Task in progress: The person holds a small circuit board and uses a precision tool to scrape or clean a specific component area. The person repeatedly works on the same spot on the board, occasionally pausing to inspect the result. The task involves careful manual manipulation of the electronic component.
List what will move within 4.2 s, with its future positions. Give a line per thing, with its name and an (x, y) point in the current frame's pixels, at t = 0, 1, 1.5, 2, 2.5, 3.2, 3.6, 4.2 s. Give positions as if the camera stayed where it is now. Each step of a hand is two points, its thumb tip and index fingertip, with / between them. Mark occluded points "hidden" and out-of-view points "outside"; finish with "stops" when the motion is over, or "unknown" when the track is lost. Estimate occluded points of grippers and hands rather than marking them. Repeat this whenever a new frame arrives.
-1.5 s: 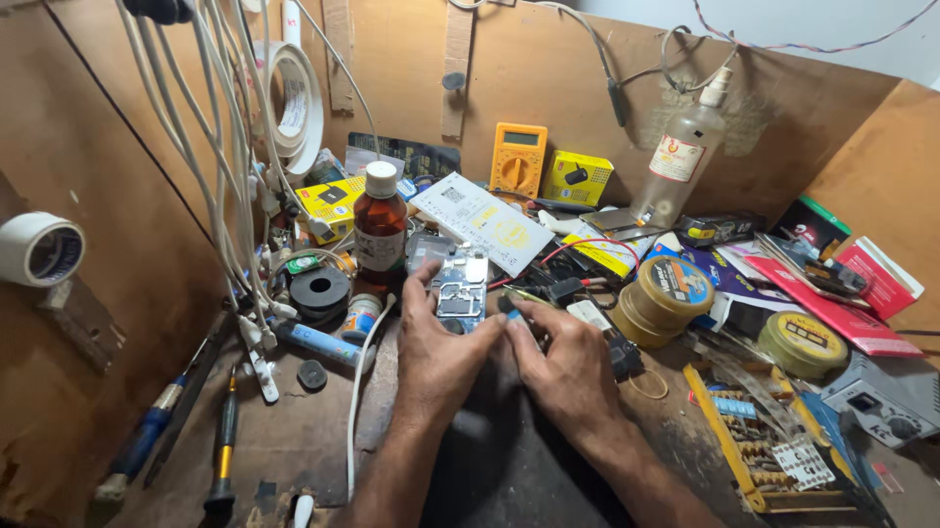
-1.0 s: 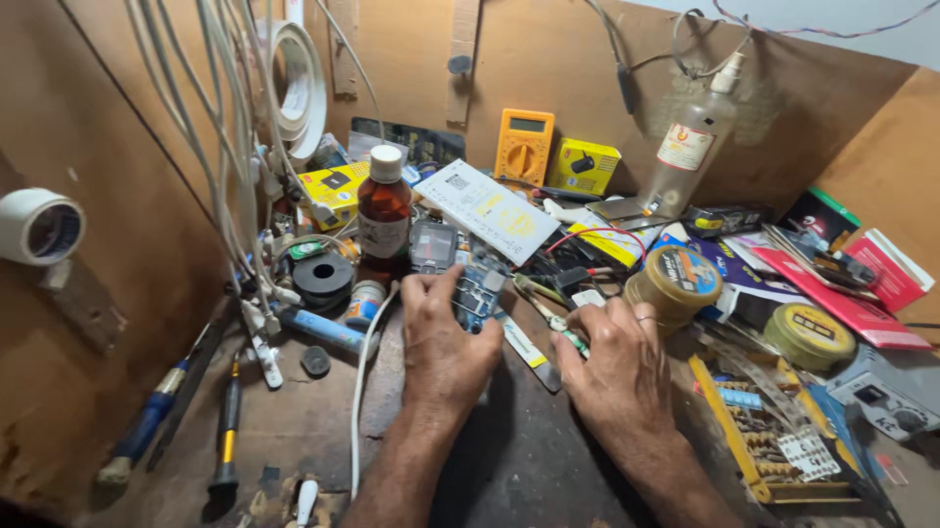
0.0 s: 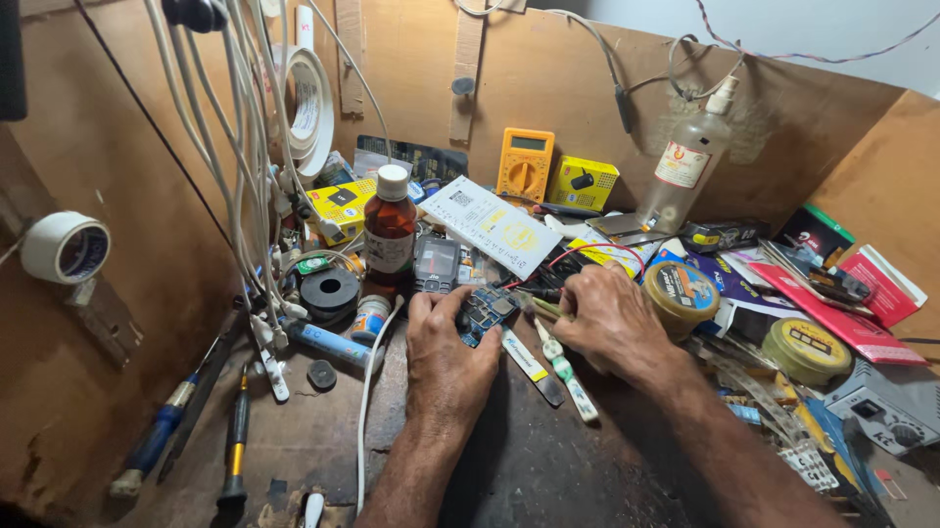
small blue circuit board: (486, 312) (485, 296) stops
yellow-green precision screwdriver with black cap: (546, 307) (578, 306) (581, 309) (581, 293) (559, 306) (537, 337) (564, 325) (553, 329)
left hand: (497, 330)/(474, 290) (505, 313)/(471, 270) (504, 309)/(465, 268) (501, 311)/(472, 268) (499, 311)/(477, 269) (493, 313)/(478, 272) (499, 308)/(472, 273) (495, 315)/(468, 270)
right hand: (564, 321)/(576, 315) (564, 308)/(564, 303) (567, 307)/(571, 306) (556, 297)/(556, 282) (530, 306)/(531, 296) (514, 334)/(522, 312) (526, 322)/(539, 299) (528, 328)/(531, 308)

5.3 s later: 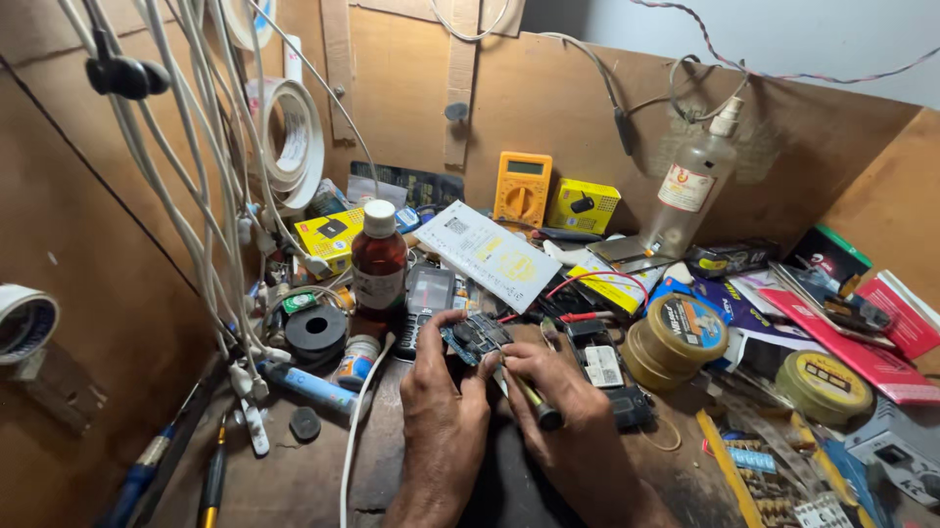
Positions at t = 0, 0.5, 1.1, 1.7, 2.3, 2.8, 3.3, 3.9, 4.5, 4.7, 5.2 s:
yellow-green precision screwdriver with black cap: (529, 395) (546, 383) (544, 380) (526, 399) (534, 396) (523, 405) (513, 410) (527, 406) (541, 401) (551, 394) (573, 343)
right hand: (508, 391)/(511, 362) (520, 376)/(520, 359) (516, 373)/(517, 356) (503, 392)/(504, 367) (509, 386)/(514, 364) (500, 392)/(502, 365) (513, 414)/(502, 367) (520, 414)/(498, 361) (520, 385)/(524, 361) (524, 377)/(533, 354) (563, 338)/(556, 345)

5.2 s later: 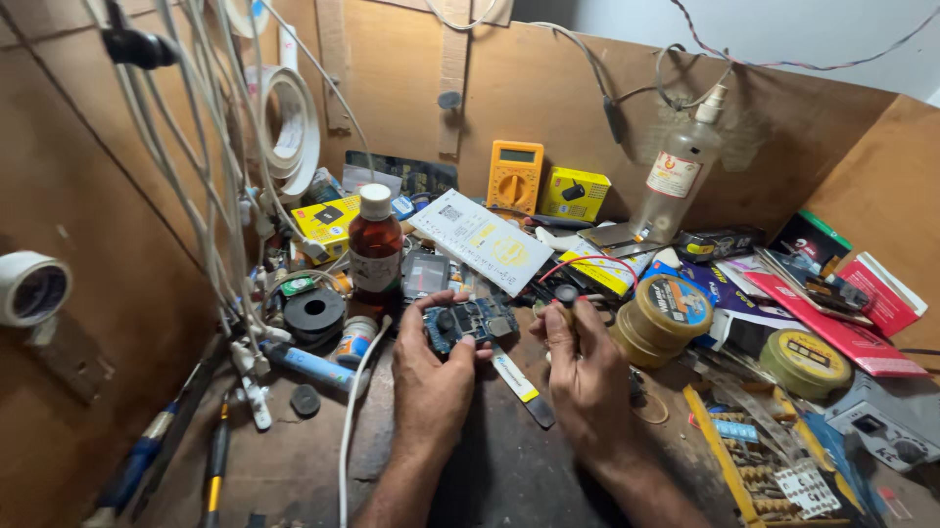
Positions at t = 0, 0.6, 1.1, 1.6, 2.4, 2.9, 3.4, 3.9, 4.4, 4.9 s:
yellow-green precision screwdriver with black cap: (560, 312) (532, 325) (530, 338) (525, 342) (518, 343) (548, 318) (516, 365) (516, 365) (511, 350) (557, 332)
white and green toothbrush: (540, 311) (540, 311) (540, 311) (540, 311) (540, 311) (540, 311) (531, 387) (544, 356) (532, 373) (570, 360)
left hand: (470, 337)/(454, 296) (466, 342)/(455, 303) (465, 347)/(457, 305) (467, 350)/(460, 308) (465, 350)/(454, 308) (467, 334)/(442, 306) (475, 342)/(444, 307) (494, 362)/(465, 308) (484, 344)/(449, 306) (486, 358)/(464, 312)
right hand: (552, 311)/(546, 318) (513, 356)/(513, 328) (515, 361)/(518, 328) (512, 367)/(523, 340) (503, 368)/(511, 331) (537, 348)/(548, 320) (557, 343)/(559, 337) (561, 362)/(577, 351) (518, 369)/(543, 344) (559, 340)/(590, 359)

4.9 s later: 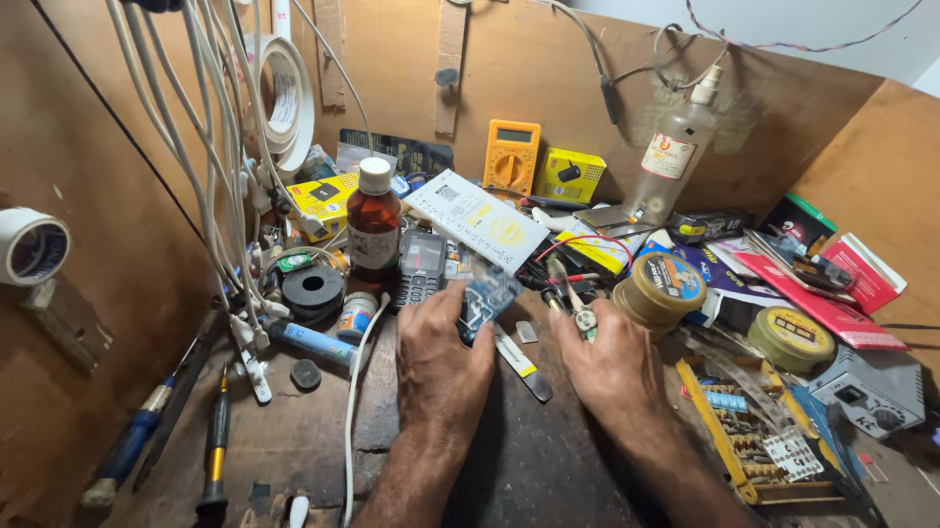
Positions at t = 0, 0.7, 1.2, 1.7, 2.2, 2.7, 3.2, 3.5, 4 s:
white and green toothbrush: (583, 317) (525, 329) (522, 330) (527, 327) (532, 324) (533, 320) (520, 328) (531, 323) (529, 323)
left hand: (486, 329)/(464, 284) (487, 337)/(469, 303) (487, 335)/(476, 307) (485, 340)/(456, 278) stops
right hand: (557, 313)/(586, 332) (532, 352)/(526, 319) (531, 355)/(522, 328) (526, 343)/(518, 321) (528, 339)/(527, 318) (527, 336)/(525, 314) (526, 356)/(518, 329) (529, 337)/(524, 314) (528, 341)/(523, 318)

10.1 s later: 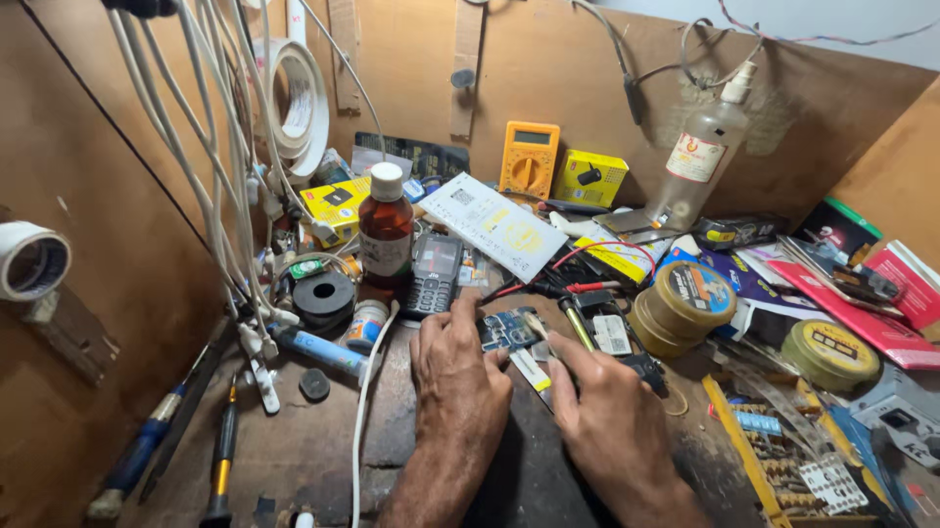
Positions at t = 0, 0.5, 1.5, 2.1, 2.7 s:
white and green toothbrush: (552, 346) (543, 351) (558, 345) (527, 354) (585, 347)
left hand: (496, 358)/(476, 292) (499, 359)/(478, 290) (502, 360)/(476, 292) (501, 364)/(459, 279) (512, 364)/(483, 287)
right hand: (552, 366)/(551, 336) (544, 376)/(540, 341) (559, 364)/(561, 336) (530, 371)/(525, 337) (573, 362)/(587, 335)

